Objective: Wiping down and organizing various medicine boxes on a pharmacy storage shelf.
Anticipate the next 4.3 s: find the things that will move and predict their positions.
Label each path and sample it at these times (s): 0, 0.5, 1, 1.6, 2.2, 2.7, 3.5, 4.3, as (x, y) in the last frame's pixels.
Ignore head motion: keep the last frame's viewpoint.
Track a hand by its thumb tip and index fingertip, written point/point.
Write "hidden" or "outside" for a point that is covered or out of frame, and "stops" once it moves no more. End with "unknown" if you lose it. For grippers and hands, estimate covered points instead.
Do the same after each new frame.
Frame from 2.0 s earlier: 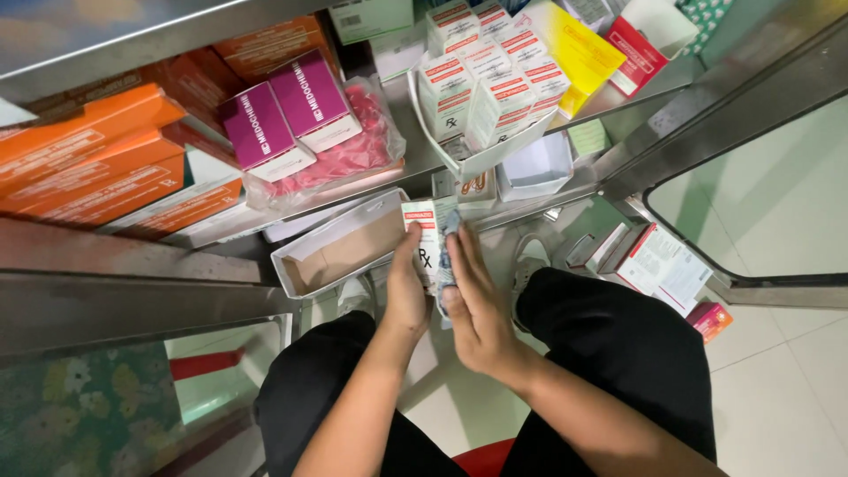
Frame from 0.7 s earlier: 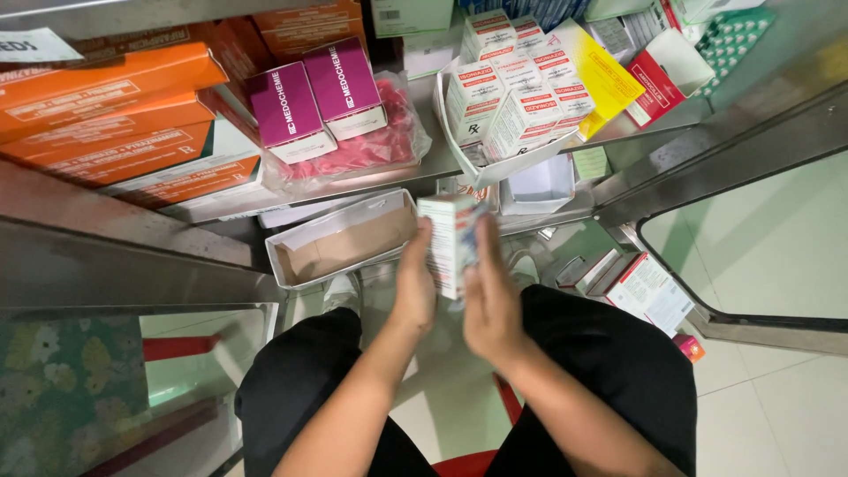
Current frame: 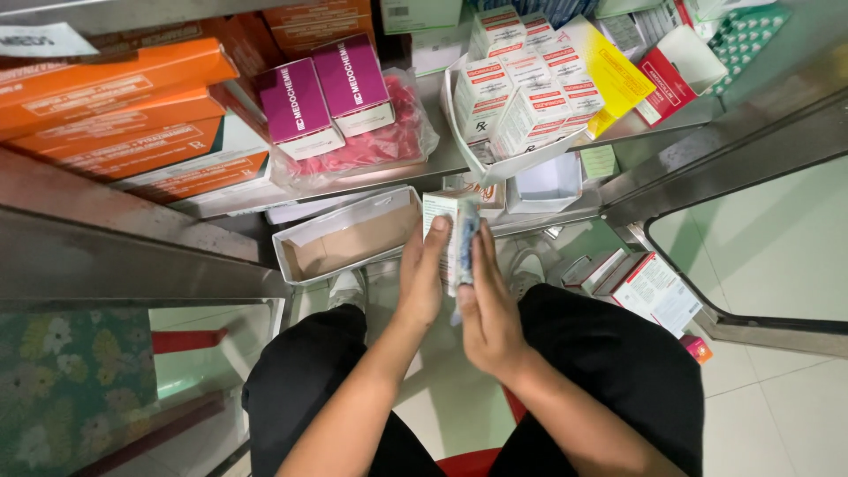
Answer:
white and red Isoniazid Rx box: (443, 236) (458, 243) (491, 272) (435, 225) (447, 234) (445, 242) (437, 241) (452, 252)
blue and white cloth: (466, 249) (490, 239) (553, 235) (453, 234) (477, 243) (483, 244) (478, 262) (515, 246)
left hand: (446, 217)/(455, 209) (446, 220)/(455, 212) (478, 238)/(498, 239) (438, 210)/(452, 210) (444, 214)/(456, 222) (435, 214)/(445, 212) (455, 230)/(454, 218) (430, 220)/(463, 230)
right hand: (468, 288)/(475, 238) (491, 255)/(488, 230) (584, 209)/(594, 207) (461, 282)/(456, 215) (484, 267)/(474, 226) (478, 247)/(479, 225) (477, 268)/(476, 244) (522, 237)/(521, 218)

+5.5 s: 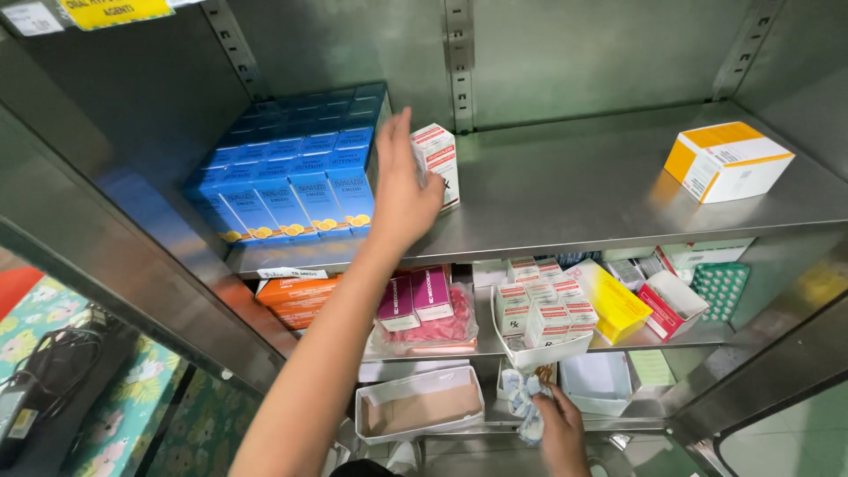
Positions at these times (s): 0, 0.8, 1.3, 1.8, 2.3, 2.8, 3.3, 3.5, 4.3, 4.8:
white and red Isoniazid Rx box: (437, 166) (413, 158) (417, 160) hidden hidden hidden hidden hidden hidden hidden
blue and white cloth: (525, 401) (525, 417) (514, 416) (525, 414) (588, 394) (648, 418) (610, 386) (604, 397) (567, 387) (562, 407)
green and white Endure condom box: hidden hidden hidden hidden hidden hidden hidden hidden (387, 381) (367, 435)
left hand: (429, 177)/(407, 112) (392, 134)/(402, 121) (402, 119)/(394, 118) (479, 201)/(453, 189) (386, 350)/(382, 348) (424, 348)/(419, 345) (418, 343)/(409, 340) (409, 334)/(399, 332) (353, 393)/(356, 385) (313, 463)/(316, 406)
right hand: (539, 395)/(529, 384) (538, 412)/(531, 404) (526, 408)/(519, 401) (538, 412)/(533, 408) (617, 401)/(602, 373) (646, 438)/(651, 398) (632, 386)/(618, 370) (631, 401)/(615, 377) (587, 382)/(581, 369) (578, 399)/(577, 398)

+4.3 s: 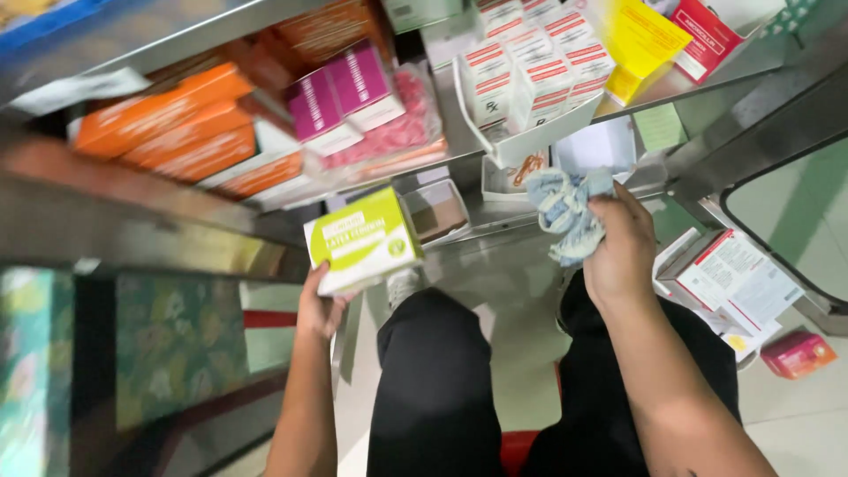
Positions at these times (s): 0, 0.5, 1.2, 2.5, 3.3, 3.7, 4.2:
blue and white cloth: (567, 212) (559, 235) (561, 232) (551, 234) (581, 226) (573, 215) (684, 181)
green and white Endure condom box: (363, 241) (327, 314) (173, 306) (362, 286) hidden hidden hidden
left hand: (326, 260)/(330, 251) (265, 358)/(255, 294) (76, 408)/(43, 301) (309, 315)/(306, 281) (329, 192)/(332, 184) (322, 202)/(331, 190) (416, 216)/(423, 203)
right hand: (592, 202)/(584, 188) (579, 223)/(578, 222) (583, 223)/(584, 224) (565, 222)/(564, 218) (606, 221)/(597, 201) (600, 212)/(595, 197) (718, 178)/(716, 182)

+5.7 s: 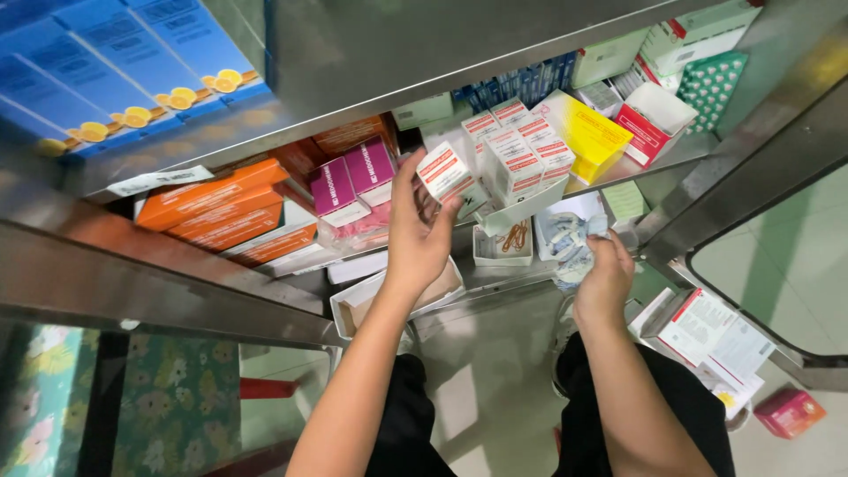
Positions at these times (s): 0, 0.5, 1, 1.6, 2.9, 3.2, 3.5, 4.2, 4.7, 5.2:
blue and white cloth: (571, 246) (577, 246) (575, 244) (576, 241) (449, 392) outside outside outside outside outside
white and red Isoniazid Rx box: (448, 174) (479, 177) (471, 171) hidden (452, 413) (452, 425) (491, 475) (484, 470) (482, 468) (482, 460)
left hand: (459, 200)/(420, 152) (465, 186)/(456, 155) (478, 192)/(460, 143) (478, 187)/(506, 137) (425, 399)/(436, 379) (435, 422)/(449, 409) (462, 442)/(483, 447) (464, 441)/(490, 443) (466, 441)/(493, 450) (469, 441)/(489, 452)
right hand: (596, 246)/(597, 239) (594, 242)/(596, 234) (594, 242)/(597, 236) (598, 242)/(598, 236) (448, 395)/(437, 386) outside outside outside outside outside

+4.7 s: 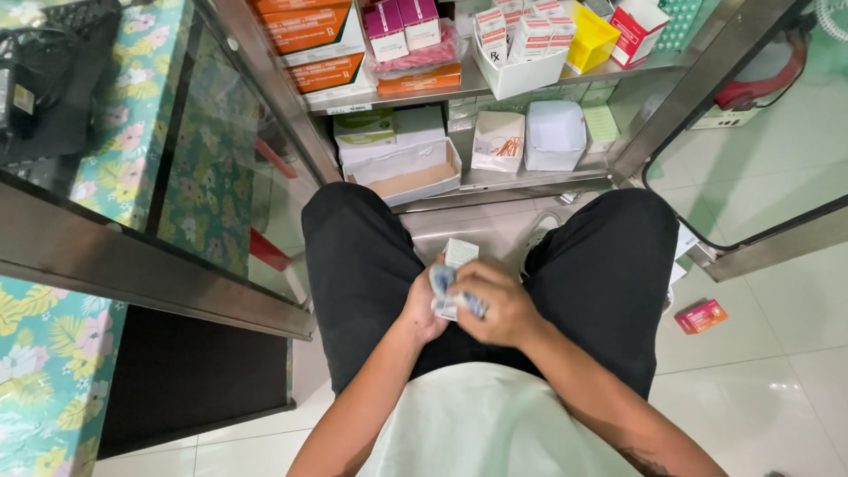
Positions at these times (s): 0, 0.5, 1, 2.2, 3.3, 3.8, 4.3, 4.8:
blue and white cloth: (453, 291) (440, 301) (489, 240) (581, 246) (589, 245) (581, 243) (598, 238) (564, 235)
white and red Isoniazid Rx box: (456, 274) (456, 270) (468, 266) (573, 257) (559, 267) (557, 266) (556, 264) (536, 257)
left hand: (447, 253)/(466, 263) (448, 256)/(463, 265) (463, 240)/(481, 247) (567, 231)/(581, 247) (566, 235)/(580, 239) (566, 235)/(581, 237) (566, 228)/(580, 237) (544, 222)/(557, 228)
right hand: (458, 302)/(451, 294) (442, 312)/(437, 304) (485, 252)/(483, 239) (579, 259)/(580, 250) (603, 252)/(585, 261) (589, 247)/(573, 261) (609, 250)/(587, 258) (571, 245)/(557, 254)

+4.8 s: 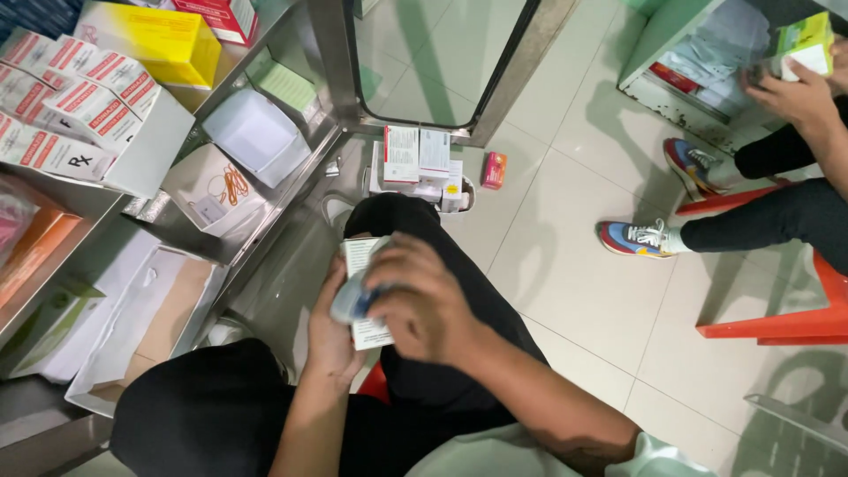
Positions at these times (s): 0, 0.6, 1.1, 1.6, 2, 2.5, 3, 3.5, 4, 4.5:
blue and white cloth: (356, 299) (326, 301) (275, 369) (284, 387) (329, 416) (323, 398) (326, 405) (316, 404) (266, 358) (230, 344)
white and red Isoniazid Rx box: (370, 293) (343, 317) (328, 341) (298, 342) (336, 397) (339, 384) (341, 364) (334, 366) (299, 344) (291, 333)
left hand: (340, 260)/(358, 246) (307, 290)/(323, 268) (293, 322)/(311, 307) (267, 338)/(270, 314) (286, 390)/(316, 371) (291, 369)/(323, 342) (293, 360)/(329, 330) (286, 357)/(325, 331) (259, 328)/(284, 311) (247, 325)/(265, 306)
right hand: (371, 306)/(371, 318) (348, 298)/(344, 316) (316, 363)/(289, 379) (301, 393)/(279, 394) (323, 434)/(320, 429) (316, 406)/(314, 402) (316, 413)/(314, 412) (312, 413)/(306, 413) (264, 362)/(255, 363) (226, 354)/(222, 353)

